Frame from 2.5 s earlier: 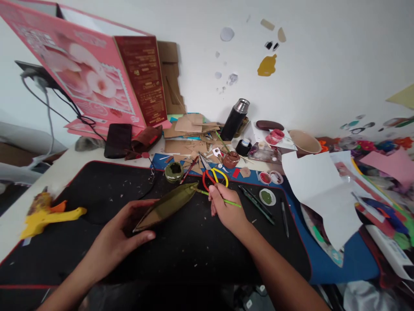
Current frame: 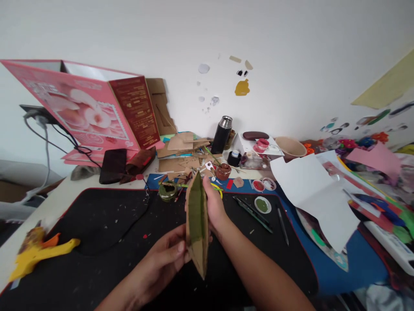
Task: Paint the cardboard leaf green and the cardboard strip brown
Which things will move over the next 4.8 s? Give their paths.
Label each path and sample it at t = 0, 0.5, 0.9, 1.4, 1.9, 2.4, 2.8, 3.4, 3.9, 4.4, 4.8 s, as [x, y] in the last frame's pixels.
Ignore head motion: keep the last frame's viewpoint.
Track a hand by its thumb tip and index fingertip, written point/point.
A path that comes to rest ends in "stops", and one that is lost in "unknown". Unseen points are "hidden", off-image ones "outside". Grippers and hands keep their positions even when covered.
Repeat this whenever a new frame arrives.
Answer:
green-painted cardboard leaf: [197, 223] [194, 228] [134, 184] [143, 180] [141, 185] [142, 187] [146, 188] [145, 193] [142, 198] [140, 201] [141, 202]
green-handled paintbrush: [208, 187] [210, 189] [220, 195] [188, 195] [173, 201] [173, 203] [178, 195] [173, 206] [176, 204] [183, 195] [179, 200]
left hand: [186, 243]/[203, 226] [192, 236]/[201, 223] [139, 194]/[141, 183] [140, 185]/[141, 173] [139, 188]/[138, 175] [140, 189]/[142, 178] [143, 189]/[145, 177] [143, 190]/[147, 180] [141, 195]/[151, 185] [139, 197]/[149, 189] [140, 199]/[151, 189]
right hand: [208, 172]/[189, 186] [201, 177]/[192, 189] [221, 178]/[213, 194] [186, 184]/[183, 198] [163, 191]/[164, 206] [164, 193]/[167, 209] [167, 185]/[168, 201] [164, 194]/[166, 211] [171, 190]/[172, 207] [175, 183]/[178, 199] [172, 187]/[174, 204]

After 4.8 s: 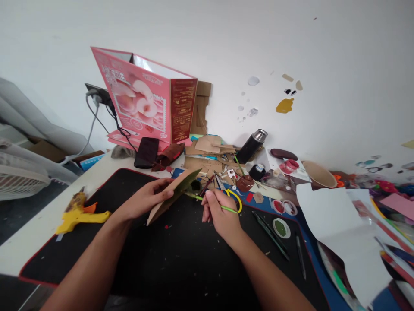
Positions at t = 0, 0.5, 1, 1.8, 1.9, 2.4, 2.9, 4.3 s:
green-handled paintbrush: [211, 202] [217, 197] [220, 194] [227, 190] [227, 190] [228, 193] [239, 189] [222, 198]
right hand: [208, 189]/[203, 205] [213, 187]/[208, 201] [215, 185]/[211, 198] [227, 177]/[221, 191] [227, 177]/[222, 191] [226, 179]/[221, 194] [241, 174]/[233, 188] [222, 184]/[217, 200]

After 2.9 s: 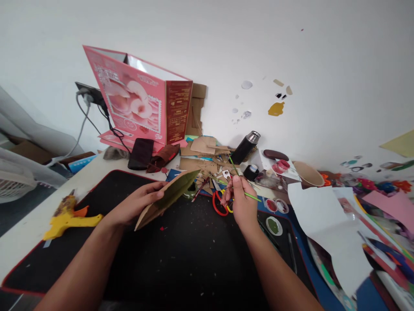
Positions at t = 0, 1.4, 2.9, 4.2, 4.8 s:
green-painted cardboard leaf: [167, 199] [170, 198] [171, 198] [172, 192] [172, 188]
green-handled paintbrush: [234, 189] [217, 198] [205, 207] [200, 208] [200, 203]
left hand: [169, 192]/[176, 188] [172, 193]/[177, 189] [175, 194]/[180, 186] [176, 189]/[179, 180] [176, 185]/[176, 176]
right hand: [236, 174]/[228, 188] [217, 184]/[213, 200] [200, 195]/[197, 210] [196, 195]/[193, 213] [196, 191]/[193, 207]

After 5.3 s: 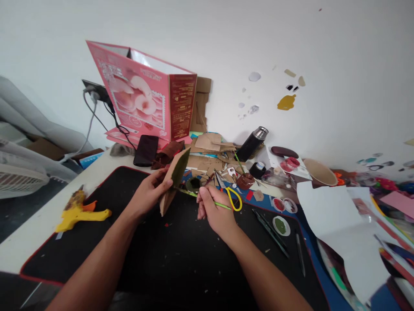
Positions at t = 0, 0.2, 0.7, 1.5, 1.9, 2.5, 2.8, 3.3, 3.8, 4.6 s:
green-painted cardboard leaf: [175, 181] [174, 179] [173, 178] [173, 177] [173, 177] [176, 178] [174, 177] [172, 174] [171, 170] [169, 169]
left hand: [176, 178]/[174, 169] [176, 178]/[174, 169] [174, 177]/[172, 168] [174, 177]/[172, 168] [173, 177]/[172, 168] [177, 179]/[174, 169] [176, 178]/[173, 168] [172, 175]/[170, 166] [169, 174]/[170, 166] [163, 174]/[169, 165]

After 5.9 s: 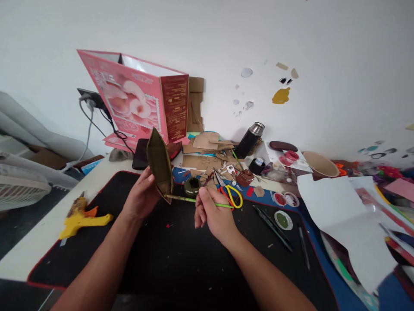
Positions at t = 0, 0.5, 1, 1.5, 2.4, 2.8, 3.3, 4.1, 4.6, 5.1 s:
green-painted cardboard leaf: [160, 165] [160, 165] [161, 164] [165, 165] [164, 165] [165, 166] [167, 167] stops
left hand: [156, 175]/[162, 164] [159, 177]/[163, 165] [158, 177]/[162, 165] [162, 178]/[165, 166] [162, 178]/[165, 166] [163, 179]/[164, 166] [166, 179]/[168, 167] [168, 180]/[170, 168] stops
right hand: [201, 186]/[197, 204] [199, 184]/[196, 202] [202, 185]/[200, 202] [203, 184]/[199, 201] [203, 186]/[198, 204] [201, 189]/[196, 205] [198, 188]/[194, 202] [193, 191]/[189, 207] stops

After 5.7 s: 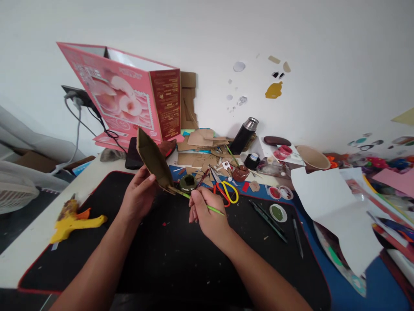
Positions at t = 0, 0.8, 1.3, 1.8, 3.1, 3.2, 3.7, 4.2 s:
green-handled paintbrush: [198, 201] [203, 199] [205, 202] [204, 200] [202, 197] [204, 200] [205, 202] [207, 203]
left hand: [157, 175]/[157, 164] [154, 174]/[154, 164] [156, 174]/[154, 163] [156, 174]/[153, 164] [153, 173]/[153, 165] [152, 172]/[152, 164] stops
right hand: [194, 191]/[190, 206] [204, 186]/[200, 203] [206, 187]/[202, 204] [204, 187]/[201, 204] [202, 185]/[197, 202] [204, 187]/[200, 204] [204, 189]/[200, 206] [205, 189]/[202, 207]

